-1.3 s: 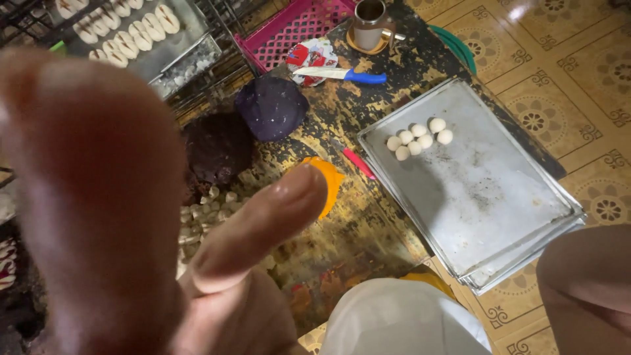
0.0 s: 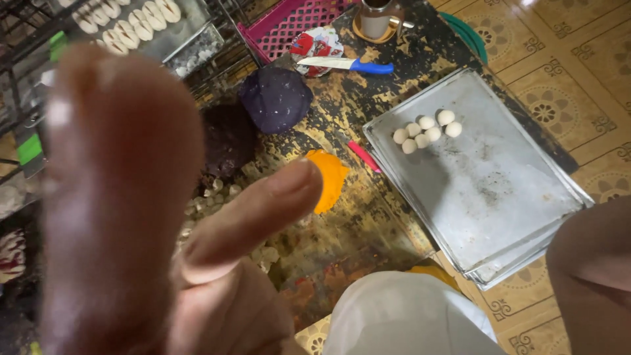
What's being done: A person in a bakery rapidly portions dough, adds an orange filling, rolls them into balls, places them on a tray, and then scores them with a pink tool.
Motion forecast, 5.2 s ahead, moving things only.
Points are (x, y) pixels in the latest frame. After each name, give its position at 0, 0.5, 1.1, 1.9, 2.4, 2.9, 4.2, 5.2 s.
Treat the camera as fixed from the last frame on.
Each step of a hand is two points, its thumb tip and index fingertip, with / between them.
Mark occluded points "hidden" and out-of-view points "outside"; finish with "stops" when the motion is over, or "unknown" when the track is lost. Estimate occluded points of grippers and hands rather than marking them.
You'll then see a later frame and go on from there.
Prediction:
small white dough piece: hidden hidden hidden hidden hidden hidden (319, 248) (344, 236)

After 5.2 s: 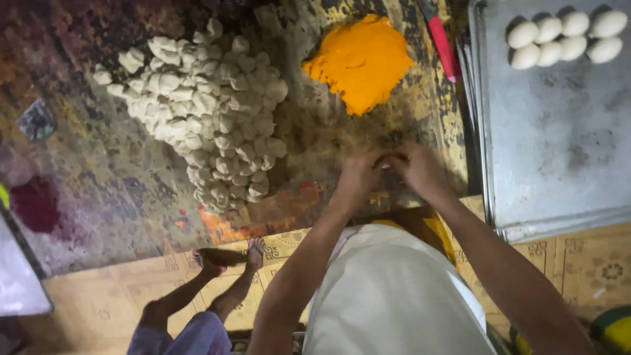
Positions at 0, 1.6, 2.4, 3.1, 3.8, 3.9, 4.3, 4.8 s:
small white dough piece: (385, 164) hidden hidden hidden (629, 25) stops
small white dough piece: hidden hidden (313, 191) (337, 148) (351, 166) (360, 166) (377, 166) (368, 164)
left hand: (386, 161)/(390, 148) (318, 159)/(318, 153) (315, 197)/(310, 184) (337, 149)/(335, 146) (355, 169)/(360, 160) (365, 170)/(371, 162) (375, 170)/(375, 160) (370, 172)/(363, 152)
right hand: (386, 161)/(387, 160) (532, 83)/(527, 73) (339, 125)/(343, 119) (353, 171)/(343, 158) (363, 179)/(352, 171) (377, 173)/(363, 168) (386, 173)/(383, 173) (370, 168)/(371, 164)

